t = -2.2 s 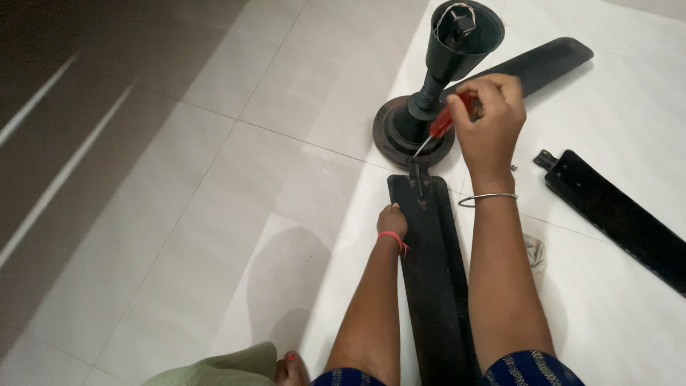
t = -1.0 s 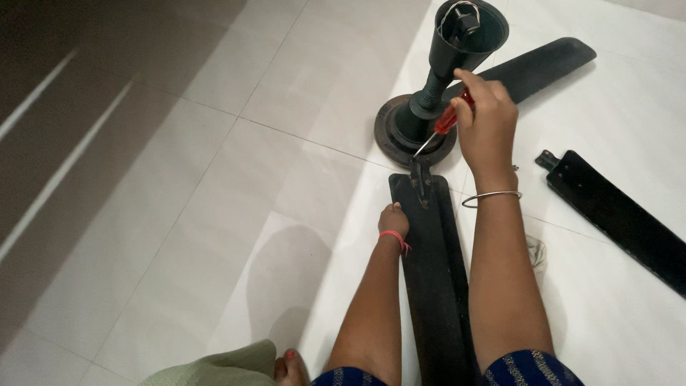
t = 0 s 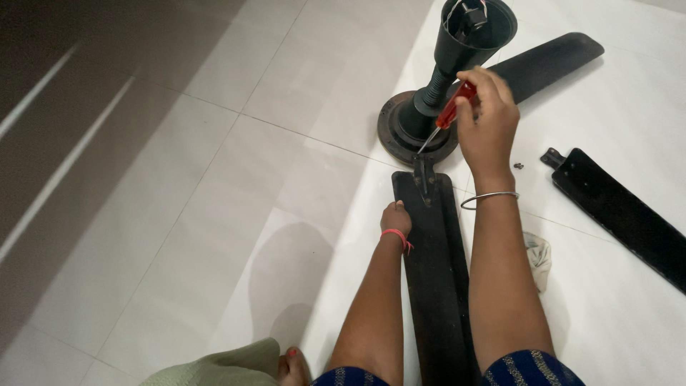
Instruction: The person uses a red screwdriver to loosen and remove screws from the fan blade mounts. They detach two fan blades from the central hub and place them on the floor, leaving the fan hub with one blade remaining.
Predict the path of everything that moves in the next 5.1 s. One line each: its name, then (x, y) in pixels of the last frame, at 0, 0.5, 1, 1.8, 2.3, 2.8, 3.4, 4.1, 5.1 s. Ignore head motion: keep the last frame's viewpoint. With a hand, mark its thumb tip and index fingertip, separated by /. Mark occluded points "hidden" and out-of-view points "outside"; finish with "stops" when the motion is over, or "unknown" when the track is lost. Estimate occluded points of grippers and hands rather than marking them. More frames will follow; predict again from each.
red-handled screwdriver: (443, 122) (444, 124) (444, 129) (460, 134) (557, 156) (511, 192) stops
right hand: (461, 97)/(460, 74) (463, 104)/(459, 79) (456, 103)/(464, 90) (496, 120)/(484, 117) (600, 186)/(620, 172) (542, 217)/(549, 210) (538, 208)/(538, 208) (427, 159)/(433, 155) (431, 158)/(431, 153)

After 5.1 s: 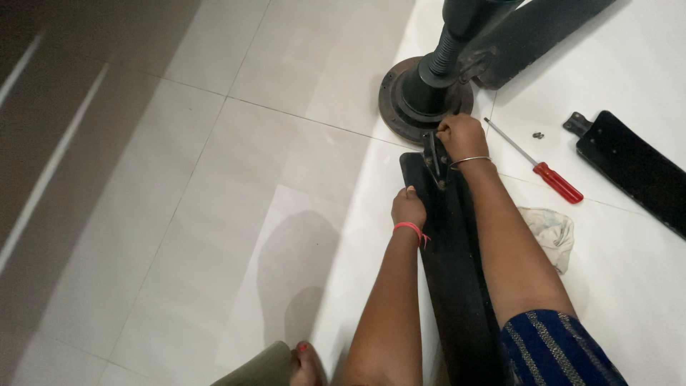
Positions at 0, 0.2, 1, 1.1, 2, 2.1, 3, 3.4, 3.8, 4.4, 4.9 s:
small dark screw: (426, 135) (426, 135) (426, 135) (426, 135) (429, 130) (426, 130) (421, 131) (422, 131) (424, 132) (460, 119) hidden
right hand: (441, 132)/(442, 127) (443, 131)/(438, 128) (444, 131)/(442, 125) (444, 132)/(448, 129) (431, 134)/(434, 127) (425, 133)/(429, 130) (432, 129)/(419, 129) (424, 127)/(423, 131) (421, 137)/(427, 128) (462, 107)/(457, 107) (443, 133)/(439, 129)

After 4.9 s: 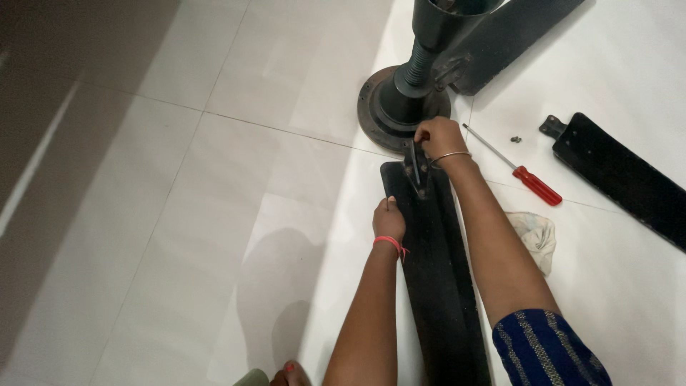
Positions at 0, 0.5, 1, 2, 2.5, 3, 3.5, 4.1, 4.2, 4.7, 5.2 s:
black fan blade: (436, 274) (439, 275) (436, 275) (452, 281) (452, 271) (458, 274) (458, 273) (455, 272) (451, 271) (449, 266) (514, 256)
small dark screw: hidden hidden hidden (533, 133) (509, 136) (517, 133) (517, 133) (517, 133) (517, 133) (517, 133) hidden
small dark screw: (418, 142) (417, 141) (414, 145) (407, 152) (407, 152) (407, 152) (407, 151) (527, 139) (524, 142) (519, 135) hidden
left hand: (391, 196)/(398, 204) (391, 196)/(397, 203) (391, 197)/(397, 204) (421, 205)/(425, 212) (419, 204)/(424, 208) (422, 204)/(430, 211) (420, 207)/(428, 213) (420, 206)/(429, 211) (418, 205)/(427, 211) (417, 200)/(424, 203) (436, 186)/(448, 179)
right hand: (423, 141)/(419, 138) (418, 142)/(425, 137) (449, 144)/(452, 144) (539, 129)/(532, 132) (516, 133)/(510, 134) (459, 152)/(455, 148) (410, 170)/(409, 164) (532, 136)/(528, 134) (526, 141)/(524, 134) (530, 130)/(537, 113) (495, 184)/(495, 152)

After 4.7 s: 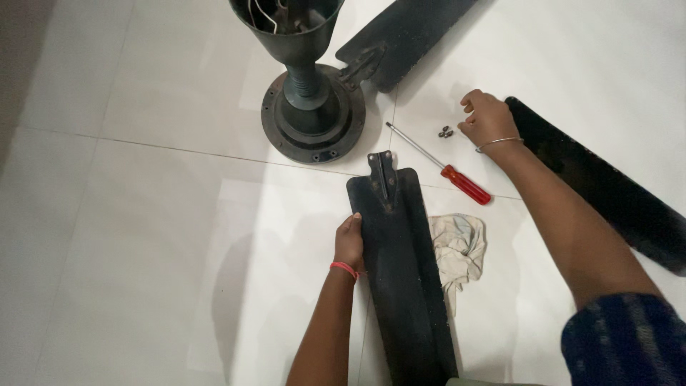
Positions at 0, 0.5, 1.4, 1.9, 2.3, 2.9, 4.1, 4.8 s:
black fan blade: (402, 278) (479, 321) (668, 225) (607, 181) (627, 205) (499, 201) stops
black fan blade: (409, 30) (409, 30) (409, 30) (409, 30) (409, 30) (446, 8) (463, 265) (418, 282)
black fan hub with rod and canopy: (308, 86) (308, 86) (308, 86) (308, 86) (308, 86) (324, 94) (292, 115) (297, 116)
left hand: (358, 214)/(368, 215) (367, 203)/(381, 192) (425, 214)/(417, 197) (395, 201)/(388, 192) (382, 190)/(373, 181) (331, 203)/(315, 185) (360, 226)/(350, 212) (364, 234)/(365, 228)
right hand: (460, 127)/(464, 106) (421, 201)/(421, 160) (532, 160)/(514, 134) (526, 163)/(498, 134) (495, 170)/(483, 133) (403, 96)/(387, 72) (405, 193)/(404, 159) (436, 193)/(427, 169)

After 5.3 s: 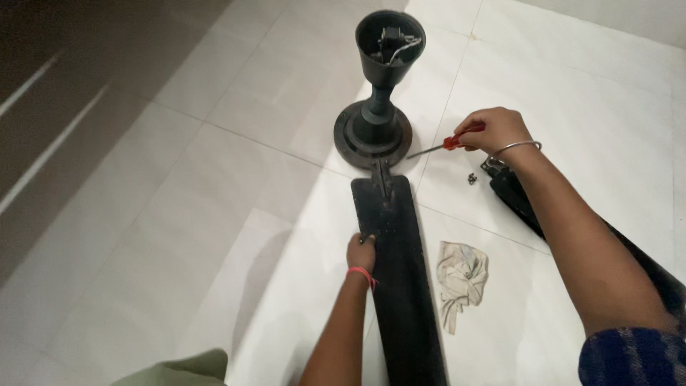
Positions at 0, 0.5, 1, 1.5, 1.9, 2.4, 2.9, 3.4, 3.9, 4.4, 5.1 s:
red-handled screwdriver: (447, 145) (428, 135) (427, 134) (427, 135) (430, 133) (429, 132) (407, 137) (414, 141) (419, 142) (412, 143) (411, 140)
black fan blade: (400, 282) (414, 288) (409, 287) (411, 287) (411, 286) (412, 280) (411, 283) (411, 290) stops
left hand: (373, 237)/(369, 237) (389, 249)/(393, 251) (387, 249)/(391, 253) (388, 249)/(392, 248) (390, 250)/(394, 246) (391, 247)/(396, 243) (388, 246)/(390, 244) stops
right hand: (458, 141)/(459, 137) (436, 108)/(449, 114) (439, 107)/(453, 113) (442, 107)/(456, 114) (446, 105)/(460, 113) (442, 105)/(459, 114) (412, 135)/(411, 119) (420, 130)/(426, 123) (428, 141)/(437, 134) (425, 135)/(421, 131) (432, 128)/(424, 124)

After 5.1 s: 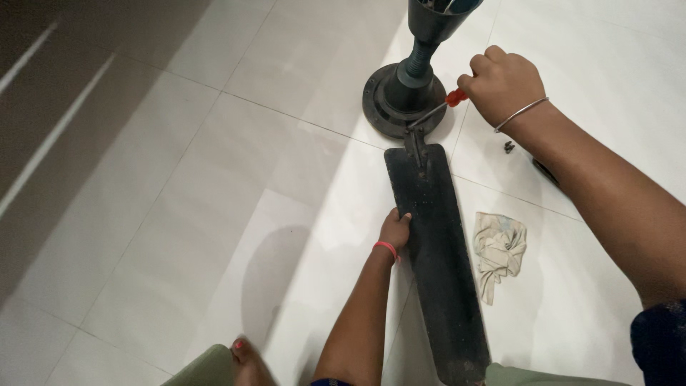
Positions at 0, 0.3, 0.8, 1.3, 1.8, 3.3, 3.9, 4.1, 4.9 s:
red-handled screwdriver: (451, 100) (451, 99) (451, 97) (449, 101) (428, 112) (427, 120) (474, 104) (513, 130) (479, 184)
black fan blade: (437, 259) (438, 258) (438, 258) (438, 258) (438, 259) (434, 267) (433, 272) (423, 270) (422, 259)
left hand: (409, 213)/(408, 211) (409, 212)/(409, 211) (408, 213)/(409, 211) (409, 213)/(408, 211) (410, 212)/(409, 210) (404, 212)/(406, 211) (401, 216)/(401, 214) (400, 217)/(402, 216) (398, 206)/(396, 205)
right hand: (475, 86)/(467, 81) (471, 86)/(465, 80) (475, 83)/(464, 75) (470, 89)/(472, 84) (443, 83)/(452, 81) (445, 99)/(445, 100) (494, 100)/(498, 91) (524, 139)/(540, 136) (451, 158)/(463, 155)

